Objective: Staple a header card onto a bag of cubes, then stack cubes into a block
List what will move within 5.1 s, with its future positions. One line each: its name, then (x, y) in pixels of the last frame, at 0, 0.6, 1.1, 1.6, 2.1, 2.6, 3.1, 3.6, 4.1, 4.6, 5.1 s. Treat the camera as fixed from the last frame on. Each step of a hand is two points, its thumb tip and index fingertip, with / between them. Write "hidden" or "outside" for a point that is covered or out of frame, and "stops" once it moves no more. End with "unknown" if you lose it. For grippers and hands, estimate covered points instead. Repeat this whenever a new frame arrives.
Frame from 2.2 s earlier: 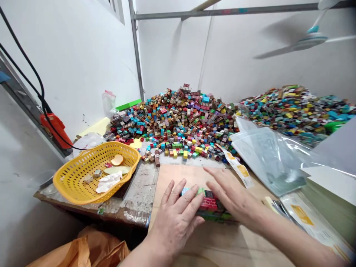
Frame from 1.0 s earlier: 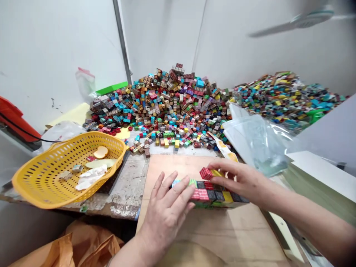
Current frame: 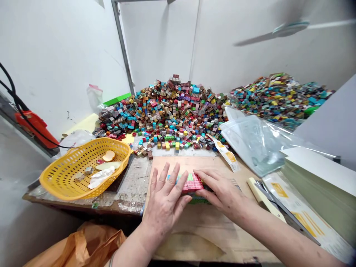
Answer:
blue, grey and yellow cube strip: hidden hidden hidden hidden hidden (167, 144) (166, 147) (168, 147) (219, 167) (233, 191) (230, 191)
red, black and green cube cluster: hidden hidden hidden hidden hidden hidden hidden (172, 142) (222, 158) (235, 179) (229, 180)
left hand: (186, 195)/(187, 174) (193, 193)/(197, 174) (192, 197)/(189, 172) (166, 191)/(159, 166) (146, 189)/(146, 180) (145, 188)/(147, 181) (143, 188)/(148, 182) (145, 190)/(149, 183) (148, 187)/(149, 178) (202, 195)/(206, 173) (205, 201)/(213, 186)
right hand: (198, 188)/(192, 173) (202, 189)/(193, 174) (202, 188)/(192, 169) (195, 168)/(186, 153) (167, 144)/(167, 140) (164, 148)/(173, 143) (166, 150)/(165, 143) (170, 150)/(169, 139) (222, 172)/(215, 149) (242, 196)/(224, 171) (235, 194)/(216, 172)

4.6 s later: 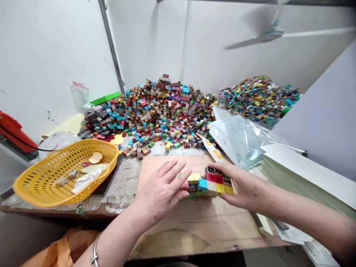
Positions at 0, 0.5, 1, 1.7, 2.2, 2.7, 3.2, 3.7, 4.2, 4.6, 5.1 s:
blue, grey and yellow cube strip: (215, 187) (212, 187) (211, 187) (210, 188) (208, 192) (208, 190) (210, 192) (211, 195) (235, 218) (216, 218) (219, 218)
red, black and green cube cluster: (217, 176) (212, 176) (210, 176) (209, 177) (207, 179) (205, 179) (206, 178) stops
left hand: (187, 192)/(191, 171) (190, 198)/(198, 183) (190, 199)/(198, 183) (190, 200)/(198, 184) (188, 194)/(196, 178) (201, 209)/(205, 178) (199, 206)/(206, 178) (197, 206)/(208, 180) (195, 202)/(206, 180) (193, 199)/(196, 168) (164, 197)/(154, 170)
right hand: (223, 190)/(207, 168) (217, 189)/(201, 170) (213, 193)/(202, 167) (212, 192)/(204, 167) (210, 190)/(204, 168) (210, 190)/(202, 172) (217, 192)/(205, 176) (219, 195)/(209, 177) (243, 232)/(235, 202) (223, 222)/(214, 207) (226, 194)/(229, 174)

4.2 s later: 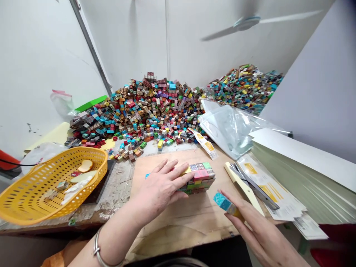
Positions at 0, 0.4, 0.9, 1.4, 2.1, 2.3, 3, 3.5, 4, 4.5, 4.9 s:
blue, grey and yellow cube strip: (228, 206) (211, 208) stops
light blue cube cluster: hidden hidden hidden hidden hidden hidden (159, 145) (159, 144) (191, 153) (224, 167) (218, 169)
yellow cube pair: hidden hidden hidden hidden hidden hidden hidden (160, 146) (196, 149) (234, 166) (228, 167)
left hand: (186, 196)/(195, 173) (183, 193)/(183, 163) (154, 196)/(142, 170) (150, 188)/(144, 168) (155, 190)/(158, 174) (155, 189)/(158, 174) (153, 186)/(156, 174) (152, 183)/(155, 173) (152, 184)/(157, 174) (163, 184)/(167, 168) (175, 185)/(178, 165)
right hand: (233, 218)/(223, 191) (216, 212)/(207, 198) (215, 184)/(218, 164) (204, 185)/(205, 163) (221, 184)/(220, 167) (222, 179)/(216, 164) (166, 144)/(159, 142) (159, 149)/(160, 147) (189, 150)/(187, 146) (231, 167)/(222, 159) (227, 166)/(217, 161)

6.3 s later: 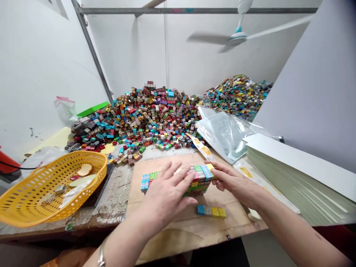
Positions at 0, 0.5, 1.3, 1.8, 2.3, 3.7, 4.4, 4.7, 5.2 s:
blue, grey and yellow cube strip: (211, 211) (211, 211) (211, 211) (211, 211) (211, 211) (211, 213) (159, 171) stops
yellow cube pair: (211, 168) (213, 166) (177, 180) (174, 180) (177, 180) (177, 180) hidden hidden hidden
left hand: (194, 200)/(193, 172) (216, 204)/(211, 175) (172, 188)/(170, 169) (173, 188)/(170, 170) (181, 190)/(177, 163) (146, 184)/(145, 167) (132, 202)/(128, 180) (119, 198)/(120, 184) (113, 197)/(118, 185)
right hand: (210, 168)/(203, 163) (212, 167)/(207, 159) (181, 180)/(173, 175) (179, 181)/(171, 177) (205, 181)/(201, 161) (213, 217)/(210, 208) (157, 174)/(155, 170) (152, 164)/(152, 157) (141, 158)/(134, 154)

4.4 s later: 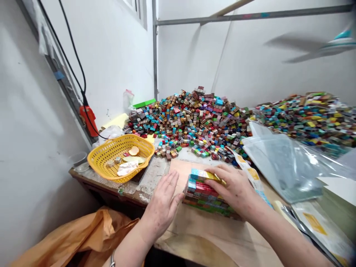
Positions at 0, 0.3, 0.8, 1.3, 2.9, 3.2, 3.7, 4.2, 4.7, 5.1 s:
green cube pair: hidden hidden hidden hidden hidden (179, 150) (171, 158) (175, 159) (201, 167) (211, 189)
brown cube pair: hidden hidden hidden hidden hidden hidden hidden (170, 153) (187, 166) (196, 184)
left hand: (180, 194)/(180, 174) (163, 185)/(165, 173) (155, 182)/(160, 174) (155, 183)/(161, 175) (154, 185)/(161, 178) (154, 184)/(161, 178) (154, 185)/(161, 178) (154, 185)/(161, 179) (169, 185)/(166, 164) (192, 190)/(196, 175)
right hand: (207, 179)/(203, 174) (205, 168)/(202, 160) (179, 156)/(172, 151) (179, 150)/(179, 148) unknown

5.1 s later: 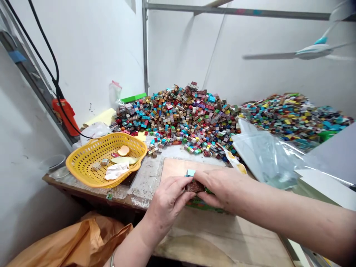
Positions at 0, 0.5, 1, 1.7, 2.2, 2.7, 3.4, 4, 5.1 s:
green cube pair: (209, 191) (219, 186) (228, 190) (226, 189) (213, 184) (211, 185) (212, 185) (212, 185) hidden
left hand: (190, 194)/(194, 179) (193, 192)/(196, 180) (191, 190)/(194, 177) (190, 190)/(192, 180) (192, 189)/(194, 179) (192, 189)/(195, 179) (191, 187)/(194, 177) (205, 192)/(209, 173) (212, 200)/(221, 186)
right hand: (201, 191)/(200, 186) (210, 193)/(210, 183) (220, 202)/(225, 192) (218, 199)/(212, 187) (210, 191)/(209, 183) (218, 189)/(209, 183) (221, 189)/(216, 180) (242, 193)/(242, 171) (244, 194)/(240, 168)

